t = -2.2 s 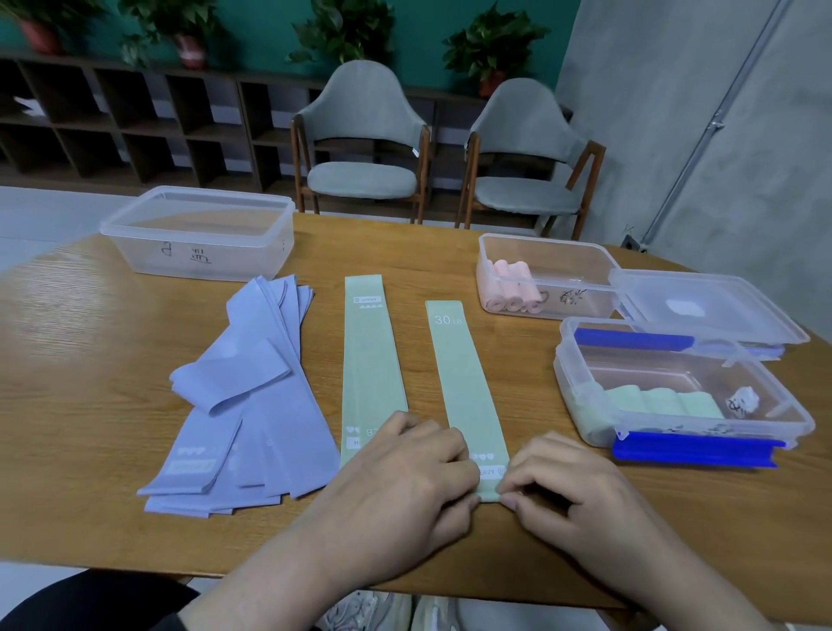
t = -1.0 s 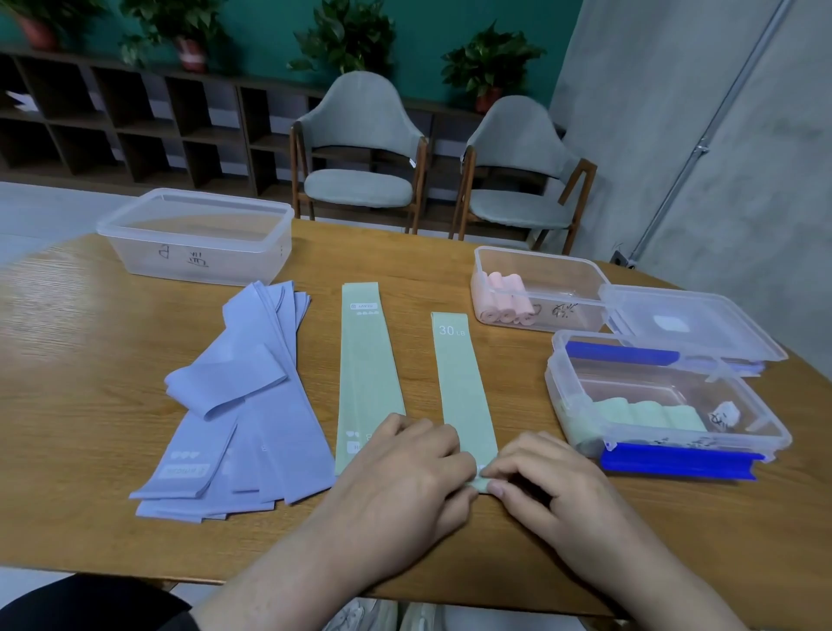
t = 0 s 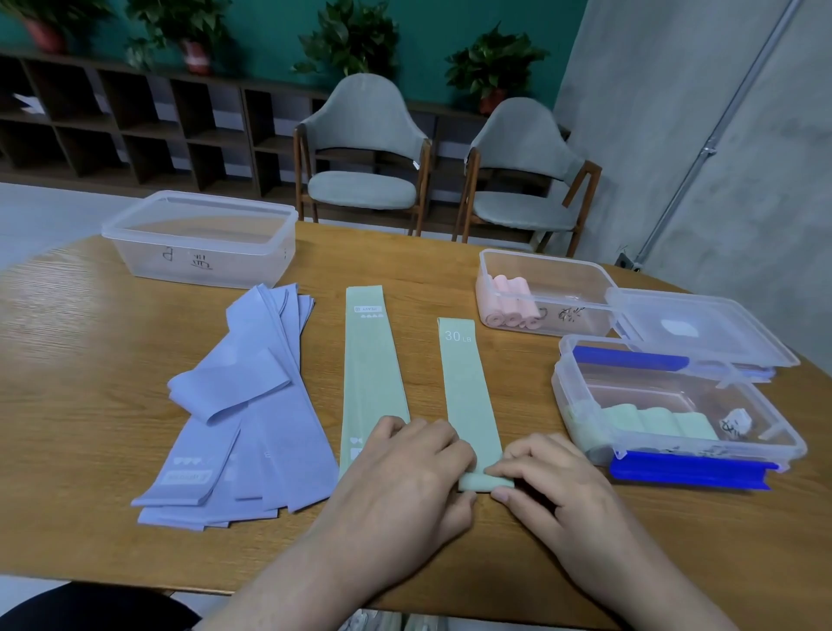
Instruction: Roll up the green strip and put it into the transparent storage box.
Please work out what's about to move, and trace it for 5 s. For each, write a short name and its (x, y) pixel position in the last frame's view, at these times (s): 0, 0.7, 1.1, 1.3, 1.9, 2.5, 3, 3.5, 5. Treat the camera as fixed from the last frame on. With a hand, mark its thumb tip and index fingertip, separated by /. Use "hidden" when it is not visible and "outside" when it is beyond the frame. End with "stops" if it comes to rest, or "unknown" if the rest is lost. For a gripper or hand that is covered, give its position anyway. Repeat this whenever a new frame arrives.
green resistance band: (468, 399) (471, 400) (473, 400) (476, 401) (475, 405) (476, 409) (477, 412) (479, 414) (478, 425)
left hand: (475, 486)/(463, 478) (472, 471)/(466, 471) stops
right hand: (495, 489)/(484, 477) (494, 488)/(482, 471) (497, 482)/(481, 465) (493, 487)/(486, 465) (497, 479)/(484, 466) (497, 483)/(485, 464) (496, 484)/(484, 458) (496, 488)/(489, 463) (496, 491)/(487, 466)

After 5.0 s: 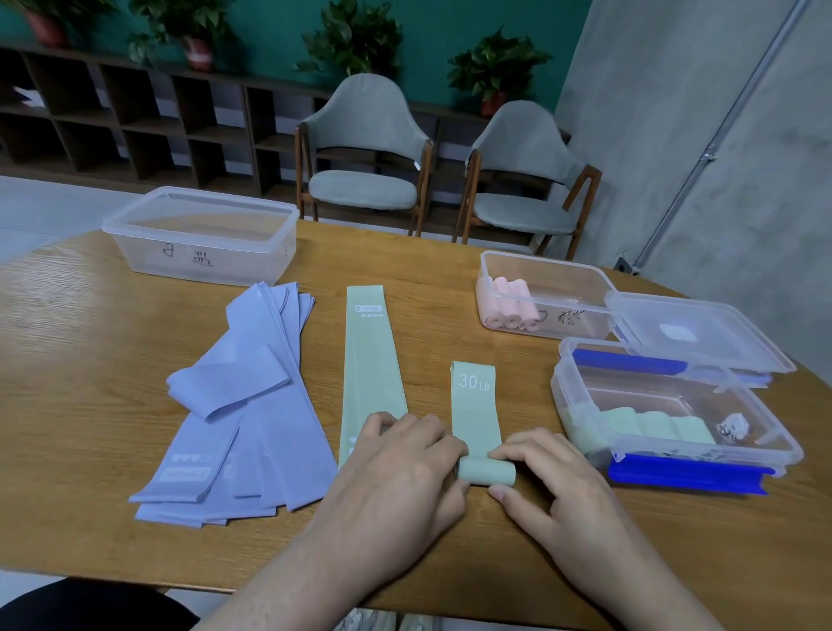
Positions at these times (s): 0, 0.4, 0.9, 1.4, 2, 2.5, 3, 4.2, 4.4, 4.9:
green resistance band: (477, 425) (478, 428) (475, 433) (478, 438) (480, 443) (482, 448) (483, 454) (482, 461) (482, 455) (480, 441)
left hand: (468, 476)/(463, 462) (471, 476)/(465, 458) (469, 482)/(463, 459) (468, 477)/(463, 458) (469, 478)/(464, 454) (470, 482)/(466, 455) (470, 475)/(464, 457) (468, 471)/(470, 446) (469, 464)/(472, 439) (474, 465)/(475, 432)
right hand: (494, 492)/(486, 467) (494, 491)/(486, 465) (497, 486)/(484, 463) (496, 488)/(485, 461) (494, 493)/(488, 465) (495, 488)/(484, 462) (494, 491)/(485, 456) (495, 481)/(490, 459) (498, 464)/(490, 449) (494, 447)/(485, 419)

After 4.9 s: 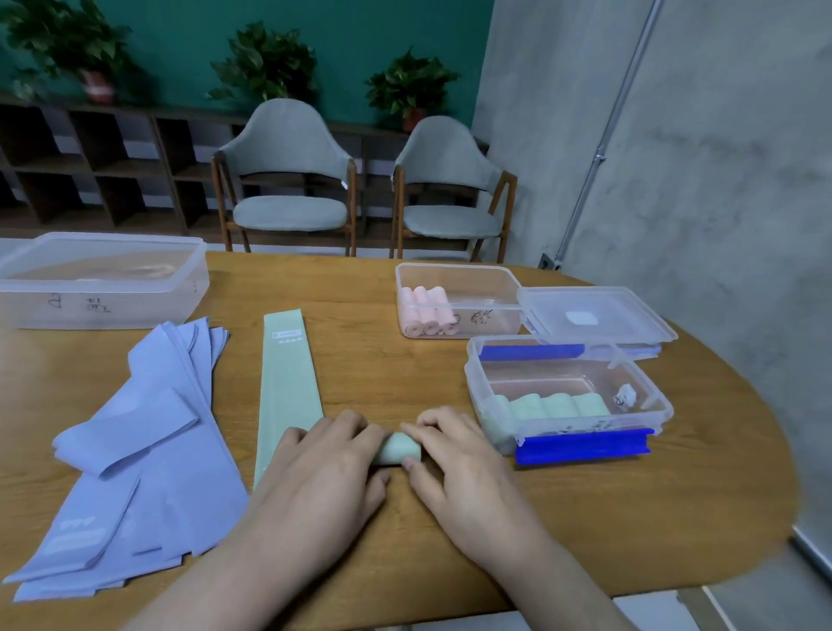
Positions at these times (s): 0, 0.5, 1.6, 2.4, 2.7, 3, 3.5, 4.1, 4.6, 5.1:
green resistance band: (397, 449) (398, 435) (537, 328) (499, 386) stops
green resistance band: (290, 397) (290, 397) (290, 397) (290, 397) (290, 397) (290, 397) (290, 397) (290, 407) (273, 385) (376, 366)
left hand: (389, 474)/(391, 441) (398, 445)/(405, 411) (457, 335)/(467, 324) (478, 375)/(475, 336) (481, 375)/(478, 335) (482, 375)/(479, 337) (433, 318)/(447, 305) (270, 442)/(283, 427) (286, 382)/(301, 427) (334, 274)/(332, 284)
right hand: (405, 453)/(399, 427) (399, 444)/(398, 415) (539, 331)/(536, 322) (506, 393)/(500, 378) (499, 389)/(484, 381) (494, 376)/(480, 377) (462, 294)/(481, 333) (324, 513)/(310, 492) (293, 413)/(279, 429) (330, 376)/(337, 328)

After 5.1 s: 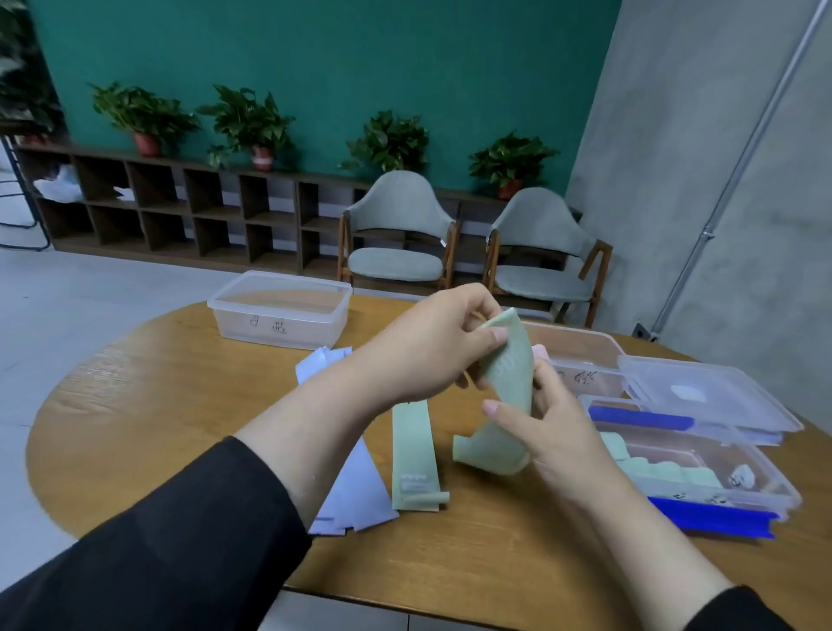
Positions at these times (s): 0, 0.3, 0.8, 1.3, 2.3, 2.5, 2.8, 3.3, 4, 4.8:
green resistance band: (510, 403) (511, 419) (527, 475) (494, 478) (485, 457) (485, 456) (484, 452) stops
left hand: (505, 328)/(503, 335) (529, 281)/(526, 288) (481, 393)/(483, 381) (483, 442)/(481, 420) (480, 556)/(467, 540) (480, 533)/(467, 538) (474, 526)/(469, 528) (474, 521)/(466, 528) (477, 519)/(470, 513) (478, 512)/(471, 515)
right hand: (482, 404)/(492, 368) (504, 437)/(496, 411) (522, 459)/(531, 432) (491, 452)/(493, 419) (493, 561)/(500, 552) (495, 548)/(501, 551) (494, 531)/(493, 538) (495, 529)/(495, 534) (499, 525)/(491, 527) (500, 519)/(492, 516)

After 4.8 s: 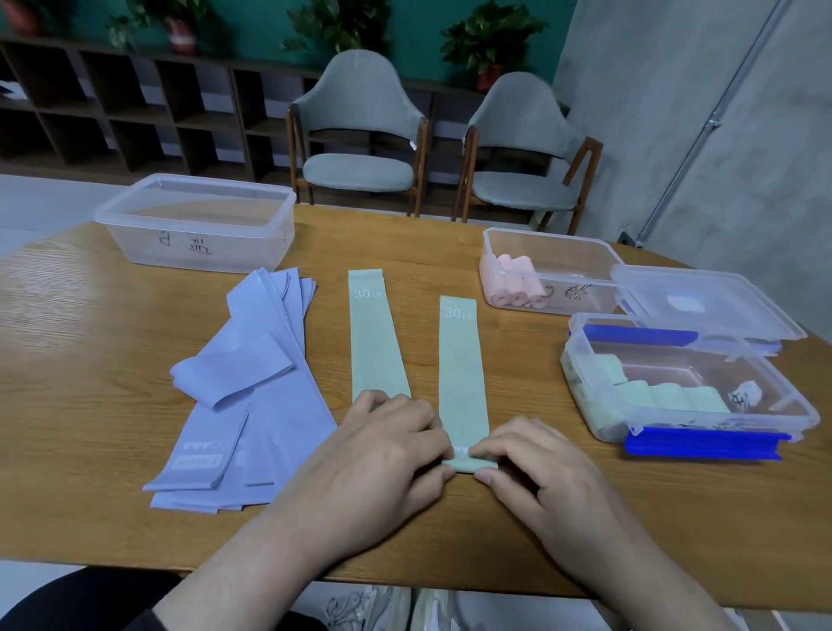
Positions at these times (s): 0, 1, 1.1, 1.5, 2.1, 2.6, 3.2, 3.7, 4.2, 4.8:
left hand: (453, 460)/(446, 461) (455, 453)/(448, 451) (455, 458)/(453, 444) (456, 450)/(453, 447) (455, 447)/(448, 443) (452, 447)/(450, 440) stops
right hand: (480, 466)/(470, 461) (479, 461)/(469, 447) (481, 456)/(469, 447) (480, 463)/(470, 447) (483, 459)/(472, 445) (481, 463)/(477, 446) (482, 458)/(471, 443) (480, 459)/(472, 443) (482, 454)/(473, 441) (483, 456)/(472, 435)

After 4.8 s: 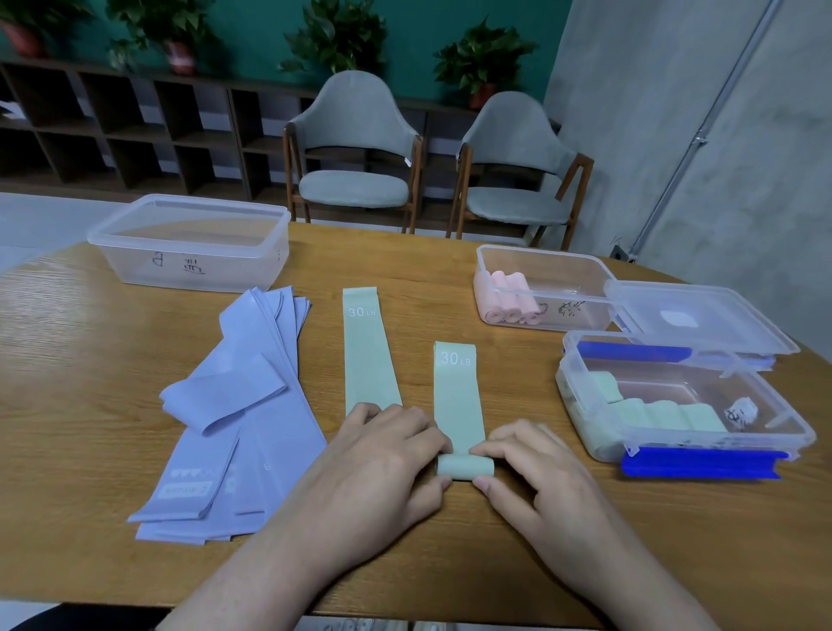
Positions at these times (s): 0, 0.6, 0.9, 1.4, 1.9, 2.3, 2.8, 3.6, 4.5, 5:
green resistance band: (458, 411) (459, 414) (460, 417) (461, 419) (462, 424) (463, 425) (464, 430) (464, 436) (468, 444) (468, 447)

